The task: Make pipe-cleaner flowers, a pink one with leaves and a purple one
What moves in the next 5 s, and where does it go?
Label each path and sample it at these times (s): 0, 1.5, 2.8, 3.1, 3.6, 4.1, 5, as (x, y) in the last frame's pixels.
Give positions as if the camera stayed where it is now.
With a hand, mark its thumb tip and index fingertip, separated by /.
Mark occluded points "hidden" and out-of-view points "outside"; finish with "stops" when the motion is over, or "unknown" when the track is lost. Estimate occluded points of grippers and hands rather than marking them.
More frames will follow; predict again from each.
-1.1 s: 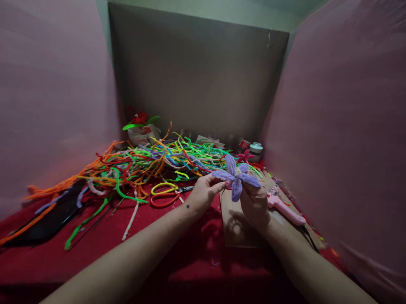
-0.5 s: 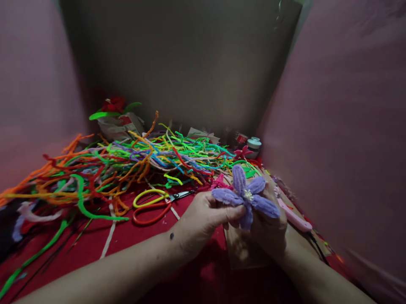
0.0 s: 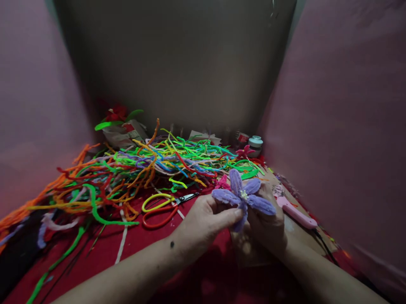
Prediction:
purple pipe-cleaner flower: (243, 197) (250, 208) (262, 213) (265, 206) (266, 171) (258, 173) (257, 175)
left hand: (246, 214)/(243, 217) (256, 180)/(251, 176) (268, 198)/(268, 195) (274, 187)/(276, 185) (241, 181)/(234, 178) (251, 191)/(253, 198) (258, 188)/(253, 199)
right hand: (244, 203)/(240, 202) (252, 207)/(247, 210) (262, 211)/(253, 210) (261, 206)/(254, 205) (266, 178)/(257, 176) (257, 181)/(250, 182) (259, 184)/(253, 182)

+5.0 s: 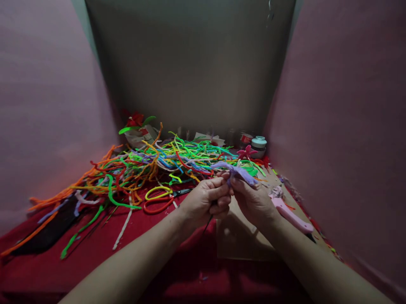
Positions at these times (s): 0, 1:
purple pipe-cleaner flower: (233, 171) (219, 168)
left hand: (232, 183)/(229, 194) (218, 175)/(215, 186)
right hand: (232, 179)/(231, 178) (218, 175)/(216, 175)

